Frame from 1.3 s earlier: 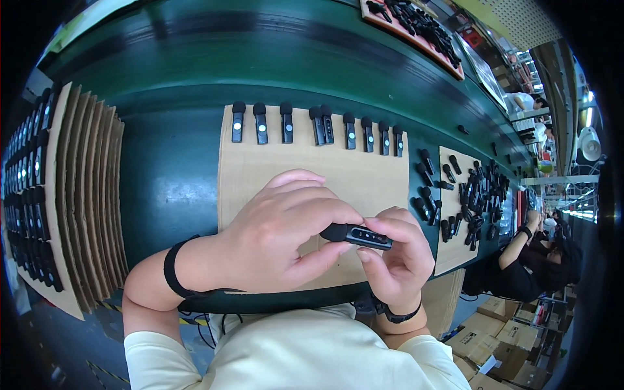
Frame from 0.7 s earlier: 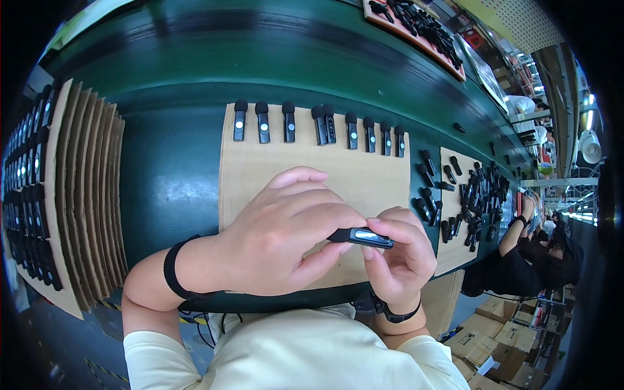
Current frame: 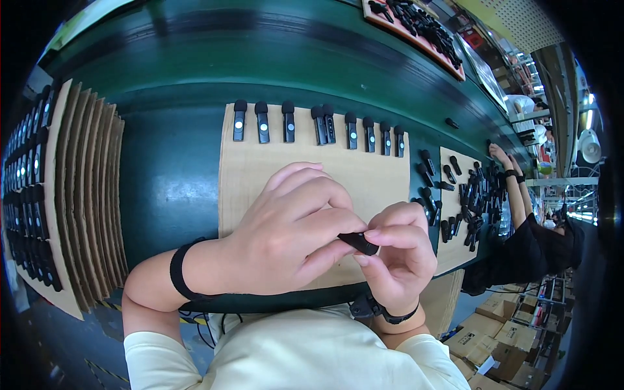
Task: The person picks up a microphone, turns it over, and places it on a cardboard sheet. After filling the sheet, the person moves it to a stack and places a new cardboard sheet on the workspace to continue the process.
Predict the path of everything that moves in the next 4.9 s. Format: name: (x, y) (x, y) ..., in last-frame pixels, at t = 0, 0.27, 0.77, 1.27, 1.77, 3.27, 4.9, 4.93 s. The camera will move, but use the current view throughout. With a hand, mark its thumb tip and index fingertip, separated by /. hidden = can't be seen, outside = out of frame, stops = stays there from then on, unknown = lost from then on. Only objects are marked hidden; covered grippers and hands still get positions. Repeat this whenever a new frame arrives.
black wireless microphone: (357, 242) (357, 244) (349, 235) (236, 176) (237, 174) (239, 163) stops
black wireless microphone: (451, 123) (451, 123) (451, 123) (451, 123) (451, 123) (411, 102) (379, 282) (379, 282)
left hand: (338, 249)/(358, 231) (336, 247)/(353, 231) (321, 238)/(341, 223) (223, 193)/(233, 177) (225, 199)/(232, 180) (203, 231)/(201, 211) (312, 279)/(321, 259) (312, 278)/(321, 259)
right hand: (351, 256)/(368, 232) (367, 259)/(367, 232) (365, 246)/(366, 213) (346, 253)/(349, 234) (346, 253)/(349, 237) (412, 106)/(413, 97) (329, 279)/(339, 256) (329, 279)/(339, 256)

